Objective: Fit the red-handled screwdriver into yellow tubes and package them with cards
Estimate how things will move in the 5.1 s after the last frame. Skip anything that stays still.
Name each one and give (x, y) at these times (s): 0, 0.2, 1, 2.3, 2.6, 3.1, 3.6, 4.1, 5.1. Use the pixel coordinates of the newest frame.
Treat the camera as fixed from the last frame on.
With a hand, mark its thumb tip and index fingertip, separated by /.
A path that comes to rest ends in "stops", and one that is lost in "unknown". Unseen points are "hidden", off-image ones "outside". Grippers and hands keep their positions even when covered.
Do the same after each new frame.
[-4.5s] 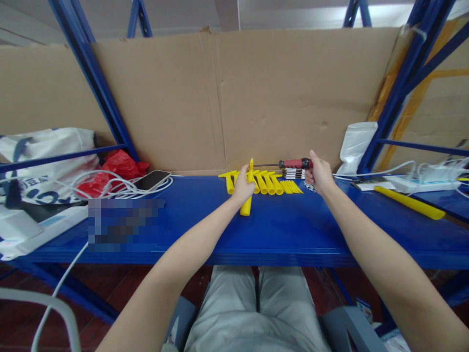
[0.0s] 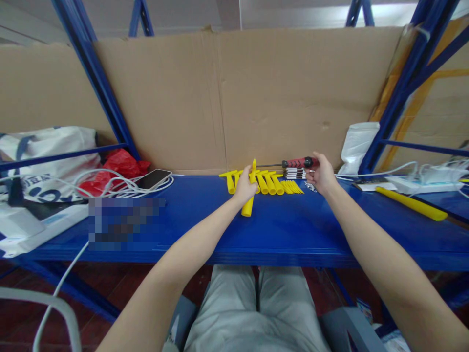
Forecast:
red-handled screwdriver: (292, 163) (292, 164) (294, 171) (269, 200) stops
yellow T-shaped tube scraper: (251, 192) (251, 192) (250, 192) (260, 196) (259, 196) (259, 196) (261, 197) (261, 198) (257, 193)
left hand: (255, 185)/(253, 165) (255, 185)/(252, 166) (256, 187)/(254, 170) (269, 193)/(275, 173) (269, 193)/(276, 173) (270, 193)/(277, 173) (273, 194)/(276, 173) (273, 195)/(277, 174) (266, 183)/(263, 169)
right hand: (312, 148)/(309, 161) (306, 153)/(310, 162) (306, 159)/(307, 164) (275, 177)/(278, 177) (274, 177)/(279, 177) (277, 177)/(280, 178) (279, 178)/(281, 179) (280, 178)/(280, 180) (317, 186)/(315, 191)

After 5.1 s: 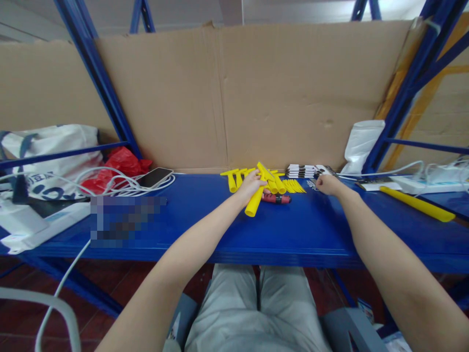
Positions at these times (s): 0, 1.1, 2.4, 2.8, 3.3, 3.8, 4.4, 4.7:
left hand: (268, 182)/(265, 168) (270, 181)/(270, 170) (276, 181)/(280, 172) (267, 178)/(266, 171) (268, 181)/(266, 171) (271, 183)/(267, 170) (272, 187)/(275, 165) (268, 192)/(286, 180)
right hand: (320, 186)/(318, 191) (310, 175)/(307, 178) (279, 177)/(277, 175) (307, 173)/(299, 169) (318, 171)/(308, 172) unknown

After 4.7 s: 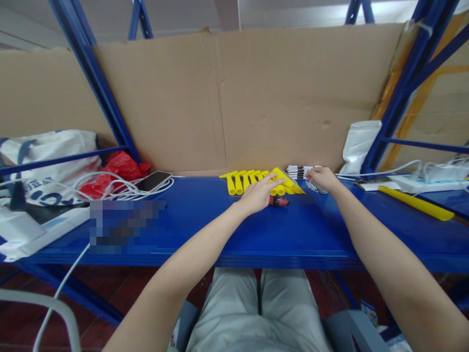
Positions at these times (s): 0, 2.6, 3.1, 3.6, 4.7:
left hand: (267, 194)/(285, 181) (264, 194)/(278, 187) (265, 194)/(278, 188) (264, 194)/(278, 188) (263, 193)/(278, 178)
right hand: (308, 173)/(305, 177) (320, 184)/(325, 182) unknown

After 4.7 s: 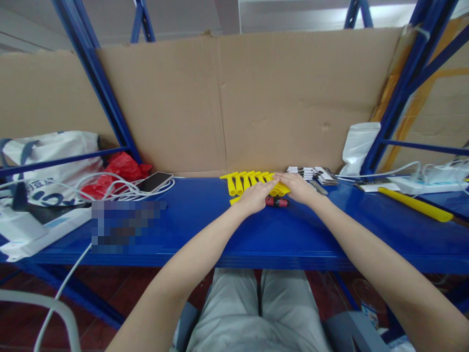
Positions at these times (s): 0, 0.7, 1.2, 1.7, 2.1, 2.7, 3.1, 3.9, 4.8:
yellow T-shaped tube scraper: (258, 192) (258, 193) (258, 194) (258, 194) (258, 194) (265, 188) (276, 184) (284, 184) (223, 182)
small yellow plastic plate: hidden (297, 179) (298, 187) (297, 188) (297, 189) hidden hidden hidden hidden
left hand: (264, 194)/(278, 179) (263, 194)/(277, 182) (264, 195)/(279, 183) (263, 195)/(279, 184) (264, 195)/(279, 184) (265, 191)/(276, 181) (266, 191)/(279, 177) (280, 195)/(292, 190) (227, 182)/(230, 180)
right hand: (283, 186)/(272, 178) (301, 180)/(301, 177) (303, 187)/(299, 187) (301, 186)/(296, 186) (303, 186)/(297, 187) (279, 180)/(275, 174) (292, 169)/(292, 166) (309, 165)/(304, 166) (293, 174)/(290, 174)

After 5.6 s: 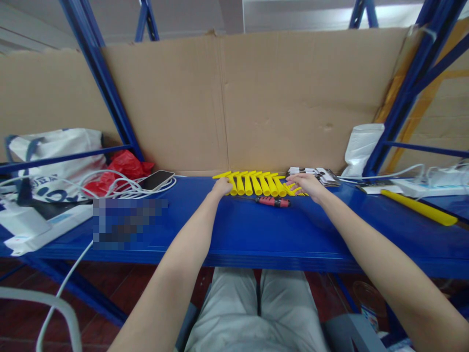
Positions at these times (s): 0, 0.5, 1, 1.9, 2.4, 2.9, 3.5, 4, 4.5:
yellow tube scraper with card: (411, 203) (411, 203) (411, 203) (411, 203) (411, 203) (408, 202) (398, 180) (300, 152) (274, 167)
right hand: (290, 179)/(286, 180) (288, 180)/(285, 181) (289, 181)/(285, 182) (294, 187)/(293, 193) (358, 189)/(364, 193) (405, 201)/(410, 205) (391, 186)/(400, 180) (305, 161)/(305, 151) (280, 175)/(277, 164)

